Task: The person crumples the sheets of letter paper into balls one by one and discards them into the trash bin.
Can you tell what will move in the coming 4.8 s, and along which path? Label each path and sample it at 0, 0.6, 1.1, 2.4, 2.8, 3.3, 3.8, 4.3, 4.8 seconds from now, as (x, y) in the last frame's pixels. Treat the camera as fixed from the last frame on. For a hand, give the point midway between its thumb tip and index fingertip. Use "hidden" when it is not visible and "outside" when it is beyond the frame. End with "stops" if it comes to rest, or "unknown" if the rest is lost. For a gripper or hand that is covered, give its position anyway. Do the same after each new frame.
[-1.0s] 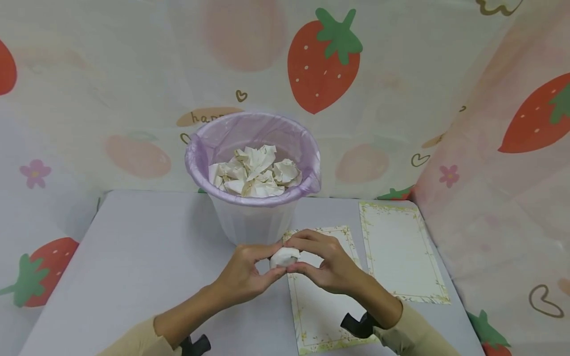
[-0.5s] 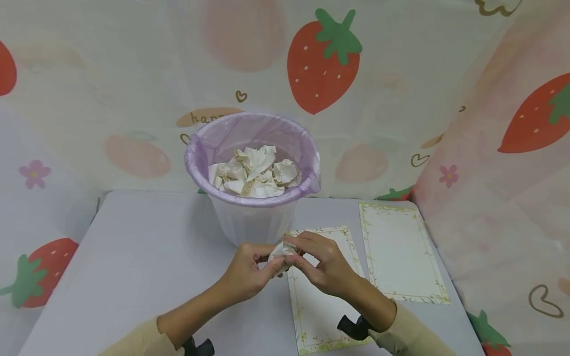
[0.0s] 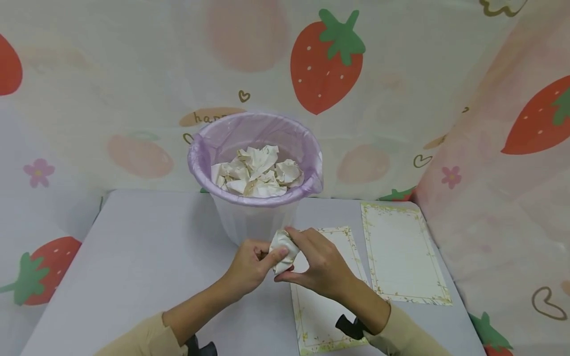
crumpled white paper ball: (284, 251) (282, 256) (284, 259) (311, 222) (313, 190) (305, 143) (291, 133) (289, 149) (289, 149)
left hand: (285, 253) (282, 255) (284, 256) (222, 188) (217, 186) stops
right hand: (277, 249) (277, 256) (276, 258) (305, 223) (306, 194) (297, 150) (284, 141) (282, 140) (292, 138)

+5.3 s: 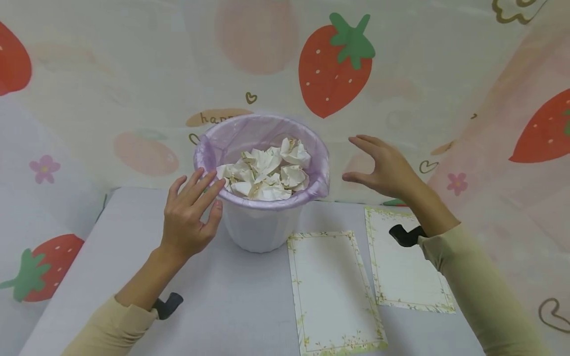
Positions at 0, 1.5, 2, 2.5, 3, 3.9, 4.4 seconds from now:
left hand: (223, 189) (236, 237) (271, 251) (277, 250) (285, 252) (294, 272) (292, 263)
right hand: (339, 160) (358, 244) (356, 245) (354, 247) (354, 248) (358, 256) (361, 255)

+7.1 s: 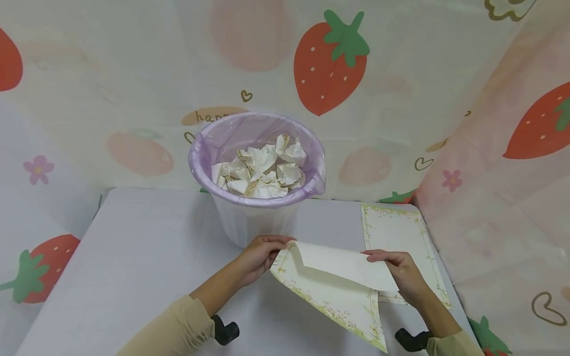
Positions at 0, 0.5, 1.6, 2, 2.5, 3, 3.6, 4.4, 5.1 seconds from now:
floral-bordered letter paper sheet: (335, 278) (330, 290) (317, 302) (315, 302) (314, 297) (314, 293) (311, 276) (304, 285) (298, 278)
left hand: (288, 239) (291, 251) (297, 256) (298, 257) (304, 250) (301, 253) (306, 255) (295, 259) (287, 252)
right hand: (360, 254) (360, 264) (326, 270) (317, 271) (317, 266) (318, 258) (318, 240) (304, 248) (300, 250)

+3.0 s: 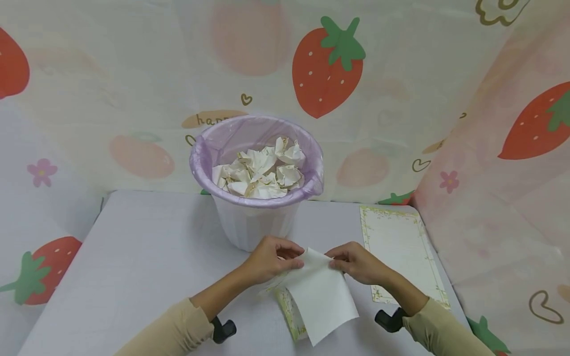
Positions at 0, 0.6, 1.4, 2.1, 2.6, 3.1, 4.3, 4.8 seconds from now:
floral-bordered letter paper sheet: (313, 293) (311, 276) (303, 285) (297, 278) (297, 273) (299, 272) (300, 275) (299, 279)
left hand: (300, 253) (305, 255) (295, 259) (287, 253) (288, 253) (291, 253) (303, 250) (300, 255)
right hand: (317, 258) (317, 240) (303, 248) (300, 251) (301, 251) (302, 248) (302, 248) (298, 251)

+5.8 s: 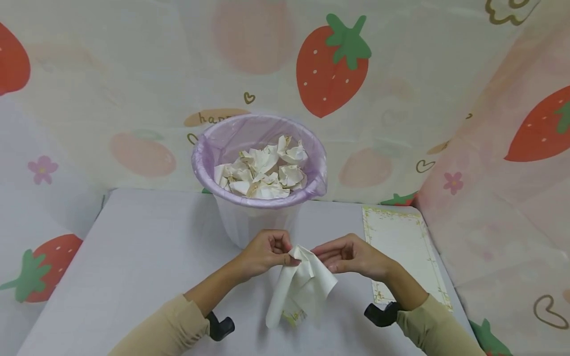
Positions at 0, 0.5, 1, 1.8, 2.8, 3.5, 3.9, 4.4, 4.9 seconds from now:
floral-bordered letter paper sheet: (301, 283) (297, 287) (295, 290) (300, 290) (299, 269) (301, 271) (301, 281) (310, 276) (311, 274)
left hand: (289, 253) (293, 256) (295, 257) (296, 254) (293, 249) (292, 243) (293, 245) (294, 249) (299, 246)
right hand: (314, 255) (303, 257) (297, 258) (301, 255) (299, 248) (296, 255) (296, 254) (299, 248) (295, 248)

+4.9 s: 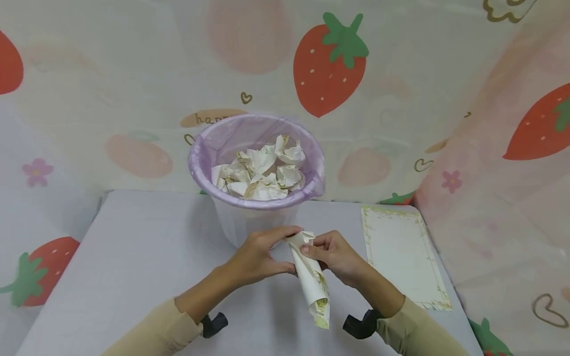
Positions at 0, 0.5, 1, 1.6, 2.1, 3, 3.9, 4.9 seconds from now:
floral-bordered letter paper sheet: (310, 275) (318, 274) (321, 277) (311, 265) (306, 250) (300, 246) (297, 255) (299, 256)
left hand: (297, 247) (297, 248) (300, 254) (292, 248) (287, 251) (289, 251) (291, 257) (293, 257)
right hand: (294, 249) (289, 251) (292, 253) (302, 244) (310, 250) (308, 239) (300, 254) (296, 255)

